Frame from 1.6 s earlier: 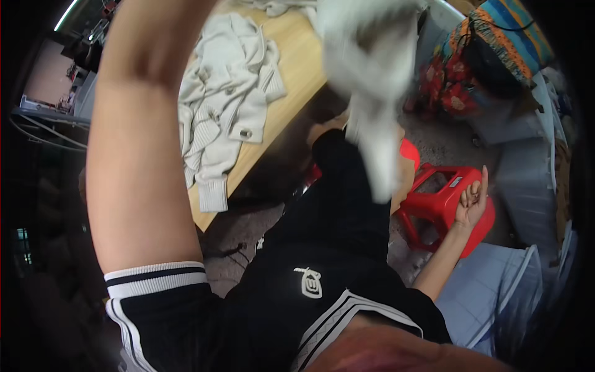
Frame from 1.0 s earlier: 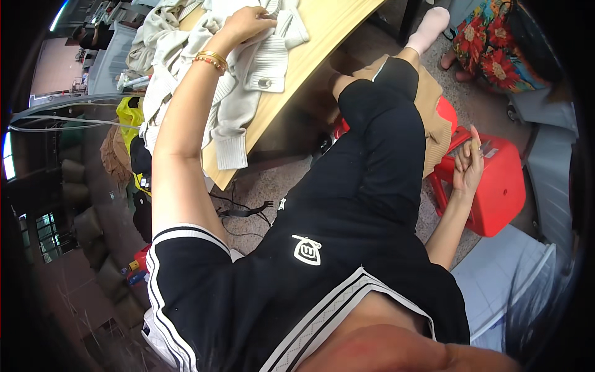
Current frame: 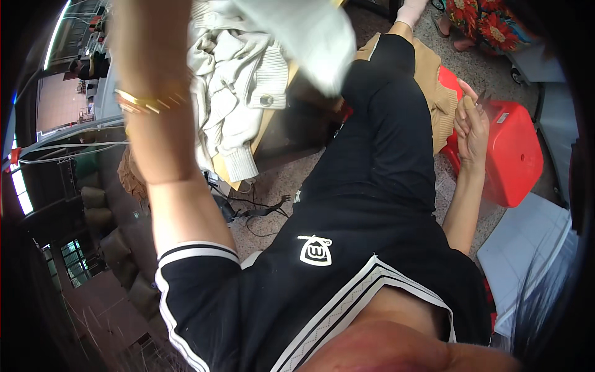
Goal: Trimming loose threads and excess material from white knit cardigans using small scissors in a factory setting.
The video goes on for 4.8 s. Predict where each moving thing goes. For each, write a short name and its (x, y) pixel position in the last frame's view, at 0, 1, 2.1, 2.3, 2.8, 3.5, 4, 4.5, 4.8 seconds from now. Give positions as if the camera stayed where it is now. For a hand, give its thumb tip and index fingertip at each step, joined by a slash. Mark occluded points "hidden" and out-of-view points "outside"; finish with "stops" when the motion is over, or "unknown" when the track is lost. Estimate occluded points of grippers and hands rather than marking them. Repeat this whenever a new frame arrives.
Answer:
white knit cardigan with buttons: (293, 37) (290, 20) (231, 6) (392, 33) (423, 141) (378, 124) (360, 133) (416, 158) (412, 158)
small black thread snips: (479, 104) (486, 104) hidden hidden hidden (486, 171) (389, 164) (526, 182) (494, 171)

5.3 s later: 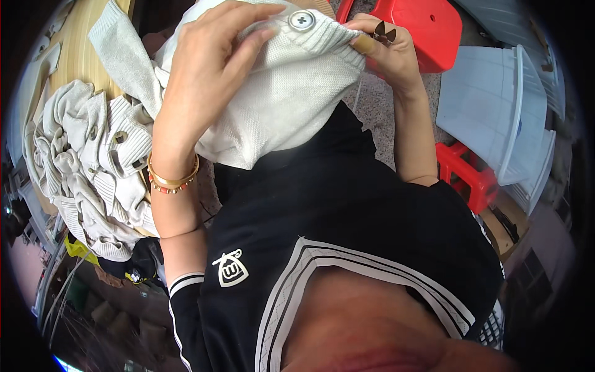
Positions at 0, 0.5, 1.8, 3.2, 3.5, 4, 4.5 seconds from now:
white knit cardigan with buttons: (279, 93) (259, 107) (245, 103) (252, 101) (248, 101) (262, 99) (254, 109)
small black thread snips: (383, 34) (280, 50) (265, 32) (323, 22) (309, 19) (287, 35) (263, 56)
left hand: (267, 34)/(281, 9) (219, 74)/(210, 54) (215, 49)/(206, 47) (194, 88)/(186, 59) (196, 80)/(195, 65) (209, 69)/(216, 54) (212, 75)/(221, 58)
right hand: (352, 46)/(339, 29) (260, 62)/(243, 25) (258, 50)/(251, 9) (268, 27)/outside (263, 33)/outside outside (275, 71)/(262, 35)

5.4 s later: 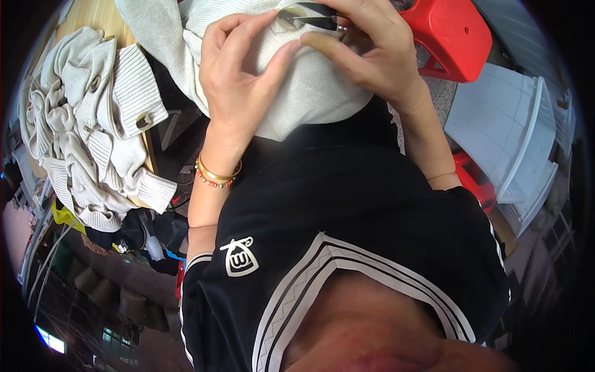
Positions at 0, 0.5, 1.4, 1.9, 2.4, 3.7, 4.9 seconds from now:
white knit cardigan with buttons: (302, 84) (303, 79) (302, 74) (302, 77) (294, 74) (304, 72) (317, 59)
small black thread snips: (321, 18) (323, 18) (330, 3) outside (289, 4) (448, 10) (360, 12)
left hand: (292, 43)/(276, 15) (275, 30)/(268, 14) (276, 12)/(267, 7) (265, 3)/outside (264, 4)/(252, 5) (211, 86)/(202, 69) (290, 12)/(287, 8)
right hand: (309, 34)/outside (318, 17)/outside (308, 6)/outside (311, 9)/outside (302, 18)/outside outside (356, 29)/outside

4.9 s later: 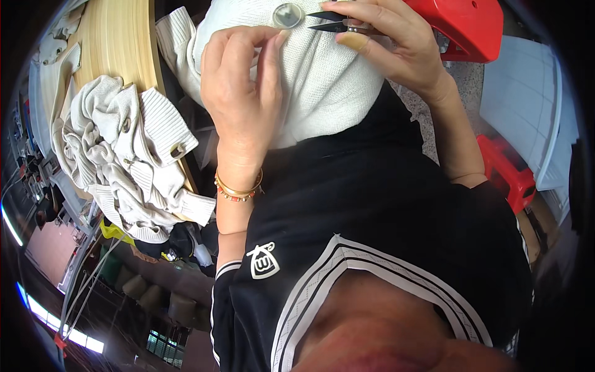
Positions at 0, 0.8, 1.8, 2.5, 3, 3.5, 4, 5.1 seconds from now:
white knit cardigan with buttons: (311, 79) (307, 80) (309, 77) (293, 100) (292, 118) (300, 114) (300, 108) (291, 115)
small black thread snips: (339, 22) (309, 11) (304, 9) (370, 20) (299, 88) (299, 83) (304, 69) (284, 76)
left hand: (277, 38)/(272, 36) (250, 20)/(247, 11) (258, 17)/(257, 5) (238, 109)/(227, 98) (276, 94)/(267, 88) (276, 93)/(263, 81) (278, 83)/(266, 74) (263, 78)/(260, 68)
right hand: (341, 40)/(326, 0) (324, 20)/outside (323, 11)/outside (328, 30)/outside (305, 92)/(268, 66) (296, 79)/(270, 64) (286, 64)/(275, 52) (285, 84)/(266, 67)

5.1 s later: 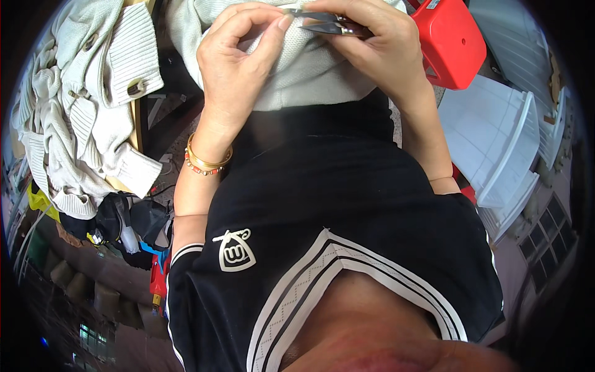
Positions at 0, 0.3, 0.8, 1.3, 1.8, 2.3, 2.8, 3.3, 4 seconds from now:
white knit cardigan with buttons: (302, 70) (299, 71) (300, 73) (297, 74) (295, 73) (287, 63) (299, 62) (337, 40) (334, 52)
small black thread snips: (330, 23) (323, 33) (308, 22) (300, 23) (298, 23) (322, 7) (397, 14) (385, 14) (367, 15)
left hand: (280, 26)/(280, 16) (277, 22)/(275, 14) (277, 26)/(268, 22) (274, 27)/(265, 21) (273, 30)/(263, 25) (241, 45)/(233, 36) (239, 70)/(236, 55) (308, 20)/outside (315, 13)/outside
right hand: (325, 31)/(319, 6) (327, 49)/(323, 8) (321, 35)/(327, 16) (316, 31)/(325, 23) (322, 33)/(328, 31) (329, 13)/outside (350, 5)/outside outside (370, 18)/outside

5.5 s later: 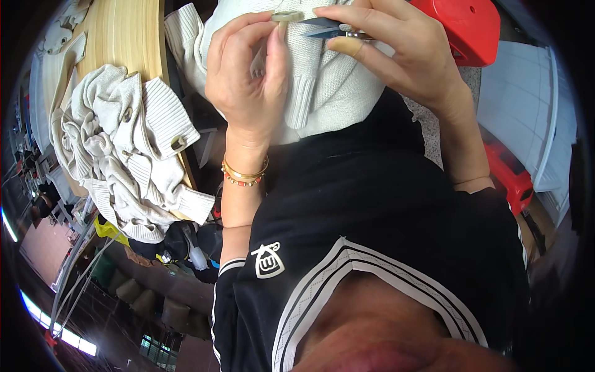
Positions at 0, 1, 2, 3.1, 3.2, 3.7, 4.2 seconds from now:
white knit cardigan with buttons: (316, 84) (307, 82) (306, 112) (304, 103) (301, 104) (292, 110) (293, 115)
small black thread snips: (335, 29) (315, 18) (304, 87) (302, 62) (299, 65) (285, 75) (269, 88)
left hand: (279, 28)/(272, 23) (246, 46)/(245, 32) (281, 84)/(273, 67) (273, 79)/(270, 73) (272, 81)/(269, 74) (254, 79)/(251, 72) (270, 84)/(260, 81)
right hand: (339, 46)/(330, 9) (320, 25)/(313, 5) (296, 74)/(269, 70) (290, 64)/(265, 54) (289, 69)/(264, 58) (299, 88)/(284, 55) (274, 85)/(268, 69)

